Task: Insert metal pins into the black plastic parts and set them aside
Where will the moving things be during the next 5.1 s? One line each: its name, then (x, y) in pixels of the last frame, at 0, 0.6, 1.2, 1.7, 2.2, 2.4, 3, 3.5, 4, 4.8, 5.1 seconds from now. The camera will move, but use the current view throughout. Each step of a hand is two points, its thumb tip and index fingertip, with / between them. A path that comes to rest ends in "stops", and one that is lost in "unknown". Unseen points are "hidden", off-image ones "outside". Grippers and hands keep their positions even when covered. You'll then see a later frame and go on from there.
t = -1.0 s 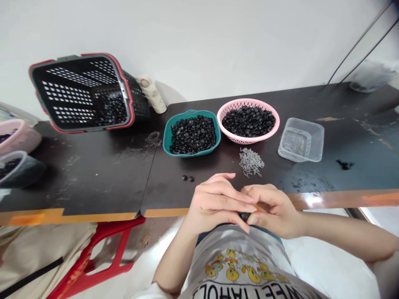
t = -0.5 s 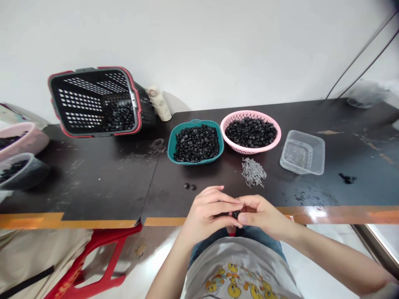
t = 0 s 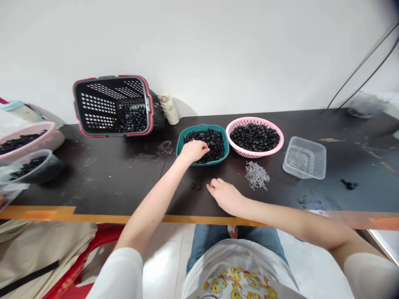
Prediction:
black plastic wheel assembly: (221, 198) (203, 187) stops
small black plastic part: hidden hidden hidden (233, 191) (235, 197) (235, 198) (238, 195) (229, 193) (225, 187) (240, 196) (245, 198)
metal pin: hidden hidden hidden (246, 180) (237, 196) (238, 197) (240, 193) hidden hidden (244, 196) hidden
left hand: (208, 150)/(207, 152) (214, 145)/(213, 144) (240, 189)/(238, 197) (235, 194)/(231, 191) (240, 200)/(236, 197) (238, 199)/(236, 198) (237, 193)/(238, 195) (228, 191)/(230, 191) (223, 188)/(227, 187) (245, 202)/(238, 197) (252, 204)/(246, 199)
right hand: (216, 191)/(207, 188) (244, 165)/(244, 165) (247, 167)/(246, 168) (246, 176)/(250, 174) (241, 200)/(249, 208) (242, 201)/(246, 205) (254, 148)/(250, 147) (241, 140)/(242, 144) (240, 175)/(237, 176) (249, 201)/(253, 192) (250, 202)/(252, 192)

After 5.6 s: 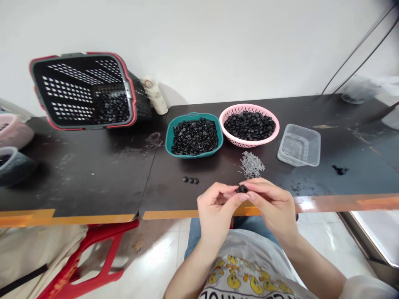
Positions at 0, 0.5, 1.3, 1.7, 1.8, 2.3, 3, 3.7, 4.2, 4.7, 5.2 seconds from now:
small black plastic part: (240, 190) (242, 198) (240, 209) (241, 211) (242, 211) (241, 208) (242, 211) (240, 206) (243, 210) (242, 206) (242, 206)
round black plastic cap: (244, 189) (243, 197) (246, 212) (247, 213) (247, 212) (246, 210) (248, 213) (246, 207) (248, 210) (249, 207) (249, 206)
left hand: (248, 193)/(240, 192) (262, 213)/(225, 199) (254, 219)/(250, 199) (251, 213)/(249, 202) (250, 212)/(248, 203) (249, 226)/(252, 199) (251, 222)/(251, 205) (247, 215)/(248, 201) (252, 221)/(250, 203) (252, 218)/(249, 197) (253, 216)/(250, 196)
right hand: (244, 194)/(244, 187) (248, 203)/(238, 192) (247, 216)/(247, 208) (247, 214)/(239, 204) (248, 213)/(236, 205) (248, 212)/(232, 208) (248, 217)/(234, 219) (246, 210)/(244, 226) (249, 212)/(245, 210) (250, 212)/(247, 204) (250, 210)/(247, 201)

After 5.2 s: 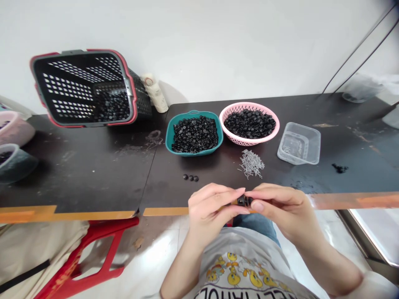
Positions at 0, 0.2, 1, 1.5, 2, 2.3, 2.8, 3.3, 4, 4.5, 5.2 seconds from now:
small black plastic part: (241, 201) (241, 201) (242, 201) (245, 203) (245, 201) (246, 203) (247, 210) (250, 214) (245, 205) (236, 202) (226, 195)
round black plastic cap: (248, 201) (248, 201) (247, 202) (248, 203) (249, 202) (249, 203) (251, 211) (253, 215) (247, 205) (238, 203) hidden
left hand: (251, 211)/(249, 192) (251, 211)/(248, 191) (251, 211)/(249, 192) (253, 213)/(252, 193) (251, 207)/(252, 193) (253, 209)/(252, 194) (255, 218)/(256, 201) (261, 221)/(259, 205) (255, 215)/(250, 198) (239, 207)/(242, 195) (230, 199)/(229, 193)
right hand: (249, 205)/(246, 196) (248, 204)/(246, 196) (248, 207)/(246, 199) (249, 203)/(241, 215) (249, 205)/(242, 210) (248, 204)/(241, 216) (257, 214)/(246, 214) (260, 214)/(256, 223) (254, 206)/(237, 209) (238, 202)/(242, 207) (226, 196)/(230, 203)

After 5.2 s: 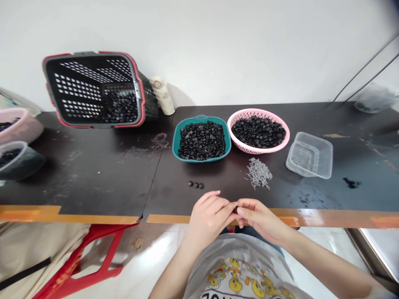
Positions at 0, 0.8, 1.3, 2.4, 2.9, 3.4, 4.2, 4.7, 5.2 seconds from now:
small black plastic part: (236, 209) (217, 194) (209, 188) stops
small black plastic part: hidden hidden hidden hidden (213, 163) (238, 191) (241, 195) (238, 194) (229, 194)
metal pin: hidden hidden hidden hidden hidden (243, 189) (245, 196) (240, 192) (231, 193)
left hand: (239, 213)/(238, 206) (225, 199)/(226, 190) (195, 153)/(189, 150) (190, 155)/(188, 156) (221, 167)/(217, 163) (245, 198)/(242, 189) (248, 199)/(245, 191) (239, 192)/(239, 188) (230, 193)/(228, 190)
right hand: (235, 210)/(238, 216) (225, 198)/(225, 194) (212, 190)/(206, 186) (248, 173)/(248, 176) (250, 171)/(248, 169) (249, 193)/(251, 194) (251, 196)/(253, 201) (260, 143)/(257, 142) (259, 132)/(258, 131)

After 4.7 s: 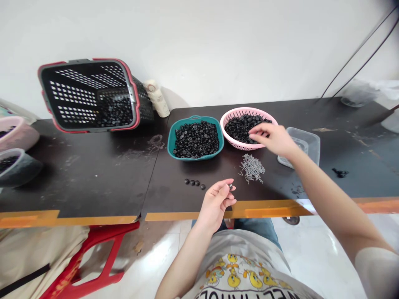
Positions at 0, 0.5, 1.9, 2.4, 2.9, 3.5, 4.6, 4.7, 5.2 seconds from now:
small black plastic part: (230, 187) (221, 187) (237, 174) (241, 185) (240, 185) (242, 198) (249, 209) (250, 210) (251, 213)
metal pin: (231, 185) (223, 186) hidden hidden hidden hidden hidden hidden hidden
round black plastic cap: hidden hidden (241, 174) (242, 184) (241, 188) (244, 199) hidden hidden hidden
left hand: (230, 185)/(232, 182) (221, 186)/(221, 184) (242, 179)/(237, 175) (257, 190)/(232, 199) (245, 199)/(229, 175) (249, 205)/(248, 192) (255, 218)/(257, 202) (257, 220)/(258, 204) (258, 221)/(260, 207)
right hand: (250, 139)/(248, 138) (250, 130)/(249, 129) (244, 183)/(246, 168) (246, 192)/(241, 182) (245, 191)/(245, 181) (245, 198)/(239, 201) (254, 213)/(242, 216) (255, 216)/(246, 216) (257, 218)/(250, 219)

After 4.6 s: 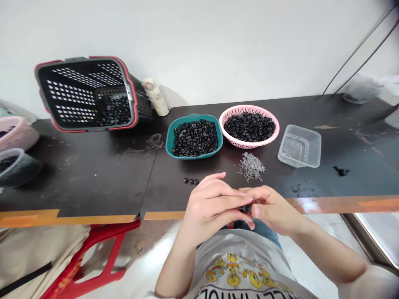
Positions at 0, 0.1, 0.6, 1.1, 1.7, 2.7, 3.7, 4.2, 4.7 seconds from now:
small black plastic part: (246, 208) (247, 209) (247, 212) (245, 212) (243, 200) (205, 184) (195, 189) stops
small black plastic part: hidden hidden hidden hidden hidden hidden (206, 153) (226, 182) (233, 194)
left hand: (253, 218)/(255, 202) (255, 220)/(256, 203) (256, 221)/(257, 206) (250, 216)/(255, 205) (253, 212)/(252, 195) (183, 153)/(184, 152) (211, 157)/(212, 152) (232, 186)/(226, 180) (239, 201)/(234, 191)
right hand: (251, 212)/(240, 216) (253, 215)/(244, 216) (255, 218)/(248, 219) (248, 213)/(245, 218) (247, 204)/(239, 208) (210, 184)/(207, 183) (247, 164)/(245, 164) (237, 167)/(238, 169) (237, 193)/(236, 194)

